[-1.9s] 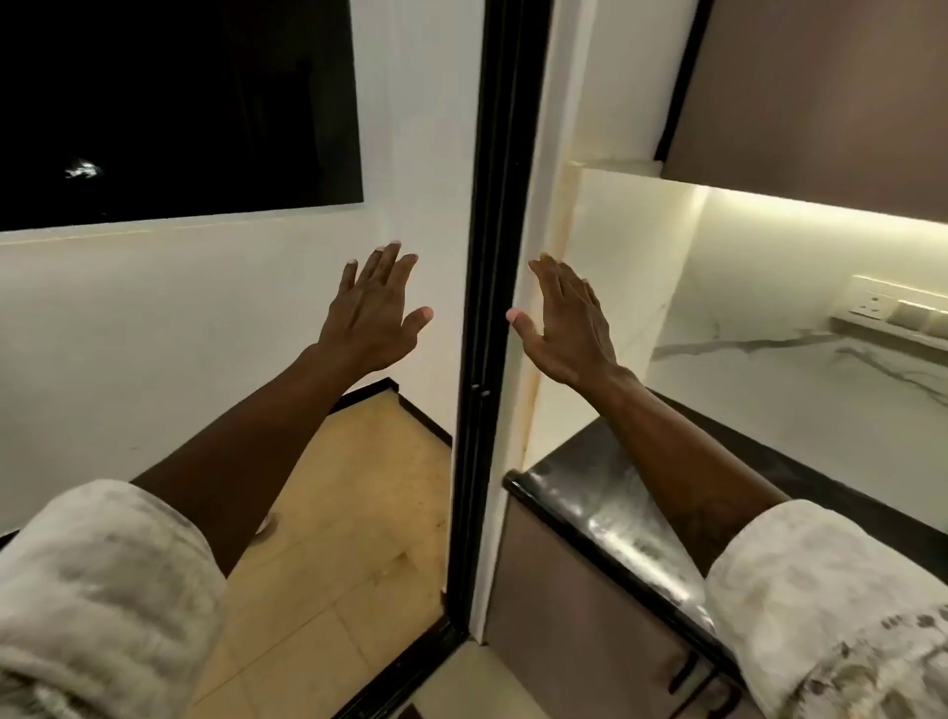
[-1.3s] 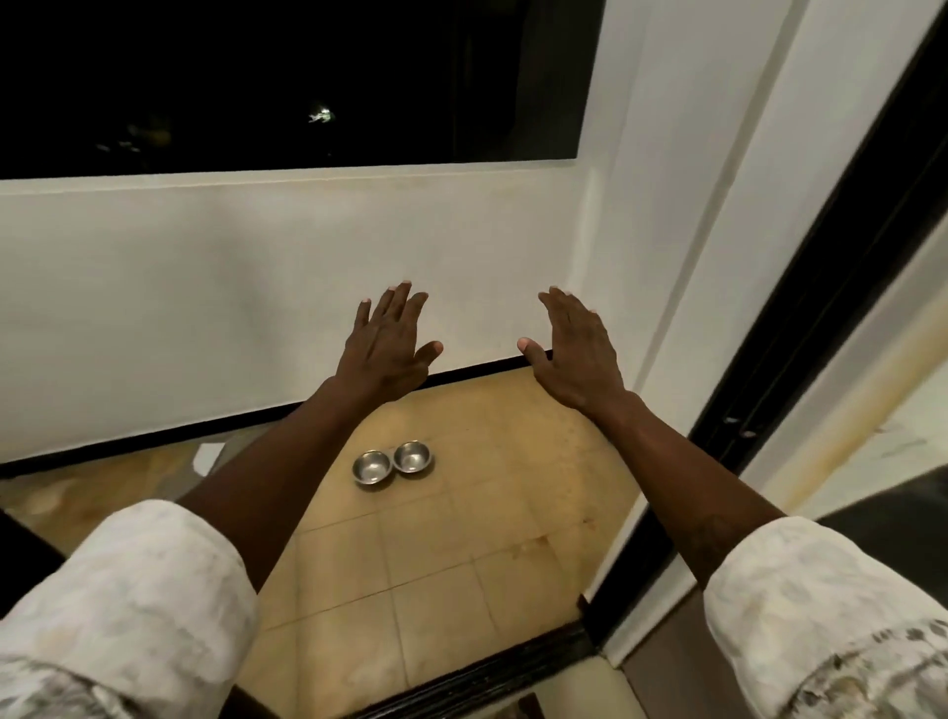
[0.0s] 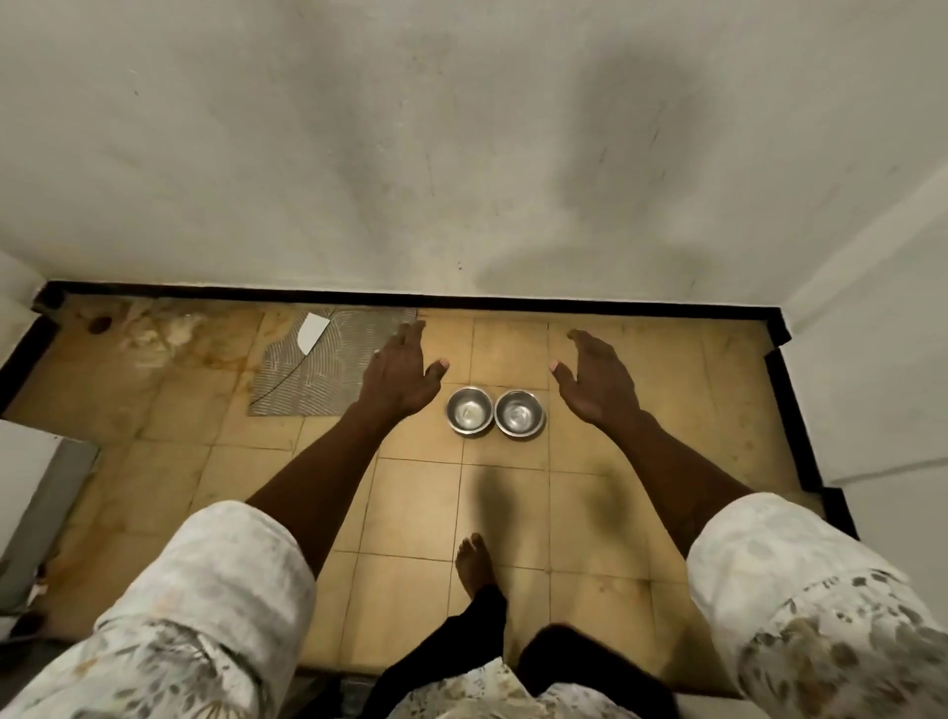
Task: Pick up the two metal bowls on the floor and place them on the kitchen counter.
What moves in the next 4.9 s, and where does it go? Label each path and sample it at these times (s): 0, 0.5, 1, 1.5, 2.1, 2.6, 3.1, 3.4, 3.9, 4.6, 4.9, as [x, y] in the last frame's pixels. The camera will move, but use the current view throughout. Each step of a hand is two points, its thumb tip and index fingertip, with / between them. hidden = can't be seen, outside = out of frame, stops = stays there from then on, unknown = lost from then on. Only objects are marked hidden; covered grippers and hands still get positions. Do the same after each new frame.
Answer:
steel bowl: [470, 411] [470, 411] [470, 409] [467, 412] [470, 385] [497, 387] [556, 433] [604, 530] outside outside outside
steel bowl: [520, 414] [520, 414] [519, 412] [518, 414] [554, 396] [597, 408] [626, 541] [646, 684] outside outside outside
left hand: [443, 363]/[418, 326] [457, 377]/[437, 376] [461, 417]/[443, 419] [467, 427]/[455, 424] [457, 402]/[444, 394] [471, 410]/[462, 390] [511, 430]/[519, 415] [561, 512]/[582, 501] outside outside outside
right hand: [553, 364]/[571, 335] [537, 373]/[548, 365] [531, 408]/[539, 402] [536, 417]/[538, 415] [579, 409]/[577, 402] [633, 441]/[631, 430] [642, 600]/[643, 587] outside outside outside outside

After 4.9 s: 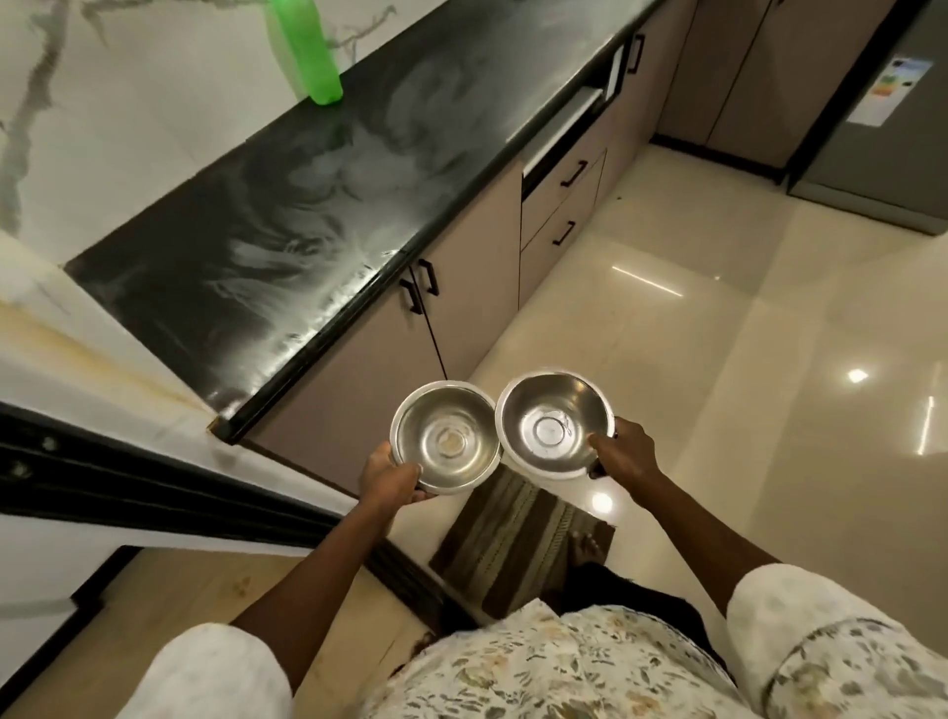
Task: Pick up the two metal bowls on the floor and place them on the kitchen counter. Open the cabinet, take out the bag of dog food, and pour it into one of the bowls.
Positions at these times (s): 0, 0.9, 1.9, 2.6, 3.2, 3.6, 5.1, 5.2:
steel bowl: [446, 436] [405, 278] [328, 218] [313, 213] [314, 192] stops
steel bowl: [554, 424] [499, 226] [388, 152] [376, 150] [375, 135] stops
left hand: [414, 478]/[413, 453] [396, 299]/[387, 285] [338, 215]/[322, 217] [327, 208]/[313, 215] [327, 166]/[285, 183] [301, 60]/[239, 32] outside outside
right hand: [599, 446]/[592, 441] [537, 221]/[534, 221] [422, 132]/[415, 136] [398, 128]/[404, 136] [394, 116]/[398, 105] [331, 56]/[321, 19] outside outside

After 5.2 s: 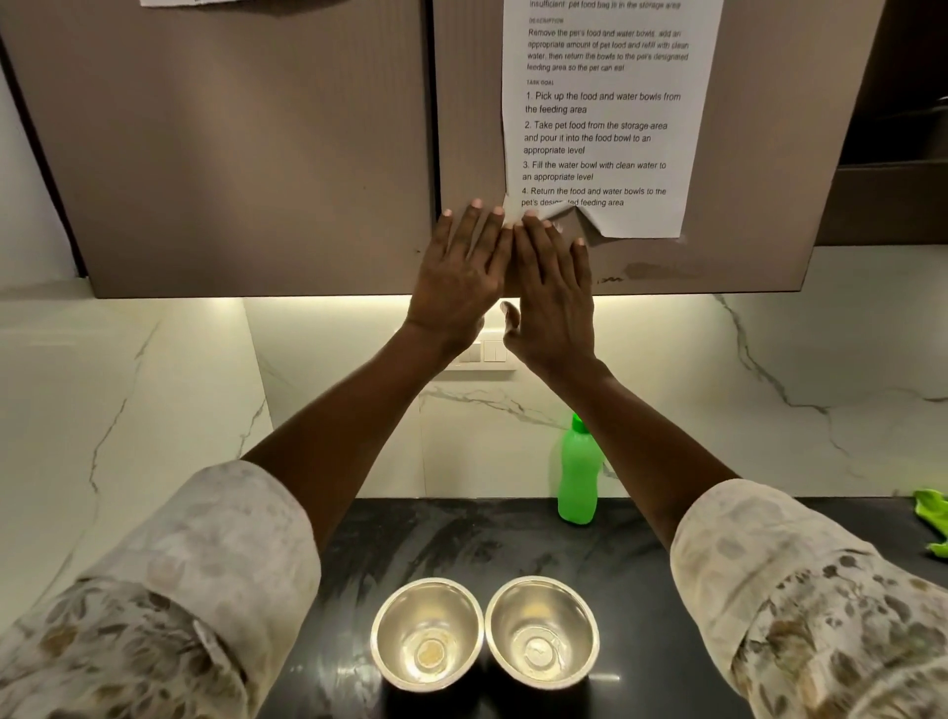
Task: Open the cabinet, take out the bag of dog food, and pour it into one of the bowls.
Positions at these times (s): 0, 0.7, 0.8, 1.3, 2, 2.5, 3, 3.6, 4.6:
cabinet door with instruction sheet: [640, 136] [664, 117] [682, 118] [743, 117] [889, 91] [917, 135] stops
left hand: [470, 284]/[498, 222] [517, 302]/[541, 254] [533, 327]/[549, 247] [671, 439]/[696, 318] outside [835, 417]/[864, 281] [629, 357]/[601, 260] [541, 223]/[496, 177] [546, 204]/[526, 192]
right hand: [522, 308]/[529, 225] [575, 327]/[596, 249] [591, 336]/[621, 258] [731, 387]/[839, 295] outside outside [715, 310]/[746, 263] [589, 201]/[612, 176] [582, 217]/[589, 194]

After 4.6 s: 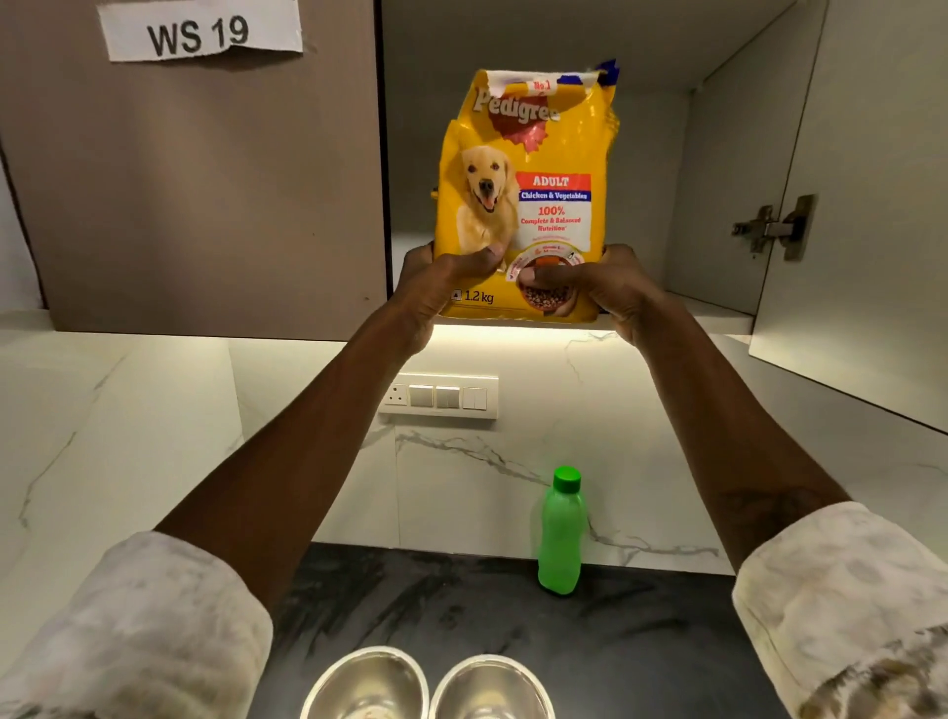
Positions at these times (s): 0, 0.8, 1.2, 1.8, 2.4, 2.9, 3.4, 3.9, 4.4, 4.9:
steel bowl: [366, 691] [366, 691] [366, 691] [366, 691] [360, 707] [367, 683] [383, 676] [382, 678] [376, 682] [368, 677]
yellow dog food bag: [526, 200] [506, 376] [478, 474] [458, 524] [458, 574] [438, 577] [450, 569] [450, 572] [443, 573] [433, 573]
left hand: [496, 256]/[482, 243] [494, 462]/[476, 421] [468, 557]/[442, 525] [403, 627]/[406, 589] outside/[326, 715] [316, 704]/[331, 672] [338, 694]/[350, 670] [339, 701]/[352, 673] [333, 708]/[346, 680] [326, 703]/[338, 676]
right hand: [532, 271]/[546, 248] [531, 449]/[535, 408] [522, 522]/[511, 508] [447, 590]/[451, 561] [465, 657]/[469, 609] [457, 651]/[462, 600] [472, 634]/[479, 588] [474, 628]/[481, 579] [467, 628]/[472, 578] [458, 629]/[463, 576]

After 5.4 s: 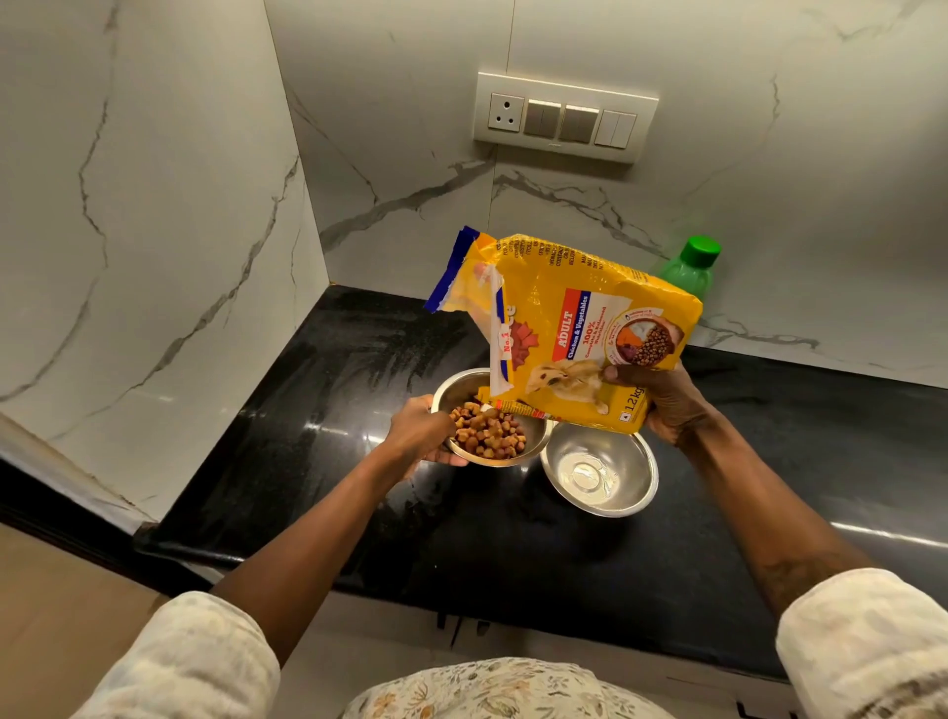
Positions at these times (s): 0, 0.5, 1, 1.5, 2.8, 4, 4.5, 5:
steel bowl: [490, 420] [490, 425] [488, 430] [481, 432] [519, 436] stops
yellow dog food bag: [578, 329] [575, 334] [582, 327] [587, 327] [601, 296] [614, 242] [708, 148] outside
left hand: [452, 433]/[458, 412] [450, 438]/[457, 422] [447, 442]/[454, 425] [442, 446]/[448, 426] [530, 375]/[515, 345] [567, 308]/[560, 274] [622, 207]/[630, 139] outside
right hand: [603, 382]/[604, 333] [602, 382]/[605, 333] [608, 378]/[609, 328] [609, 385]/[610, 341] [602, 350]/[576, 328] [620, 324]/[582, 294] [701, 257]/[709, 206] outside

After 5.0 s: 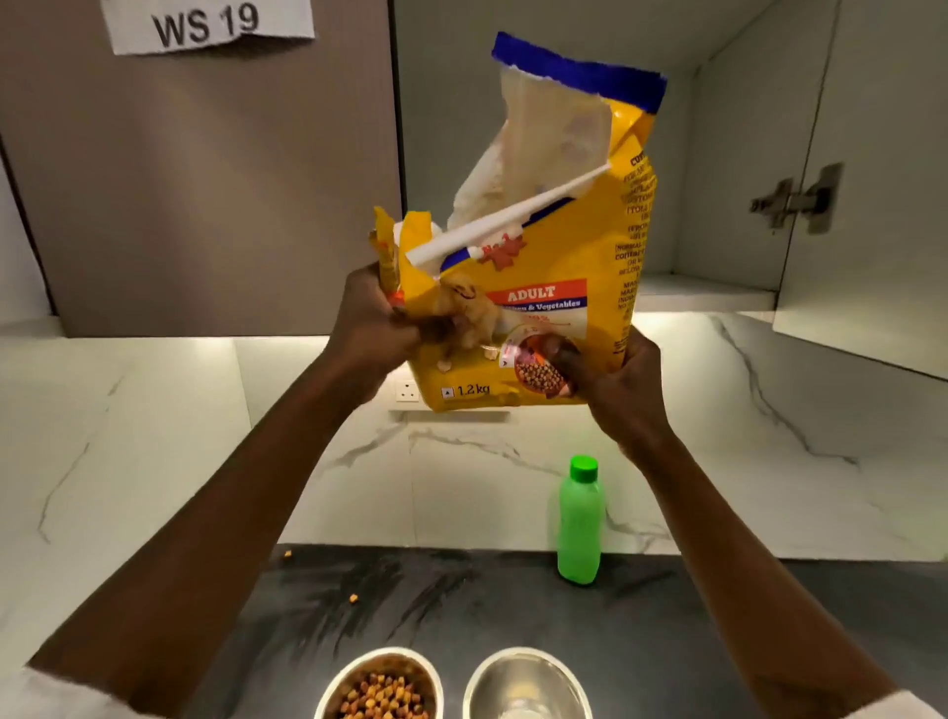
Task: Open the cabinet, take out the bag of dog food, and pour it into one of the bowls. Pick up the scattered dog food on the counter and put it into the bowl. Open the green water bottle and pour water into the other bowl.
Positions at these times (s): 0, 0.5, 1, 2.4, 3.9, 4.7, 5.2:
yellow dog food bag: [526, 252] [542, 163] [534, 188] [523, 262] hidden hidden hidden
left hand: [453, 323]/[440, 265] [501, 212]/[473, 166] [500, 220]/[460, 187] [369, 498]/[355, 455] [286, 583]/[294, 582] [391, 677]/[397, 652] [543, 539]/[519, 509]
right hand: [552, 343]/[570, 309] [566, 201]/[579, 200] [553, 233]/[581, 223] [409, 477]/[424, 440] [358, 600]/[360, 602] [403, 645]/[406, 625] [546, 519]/[551, 512]

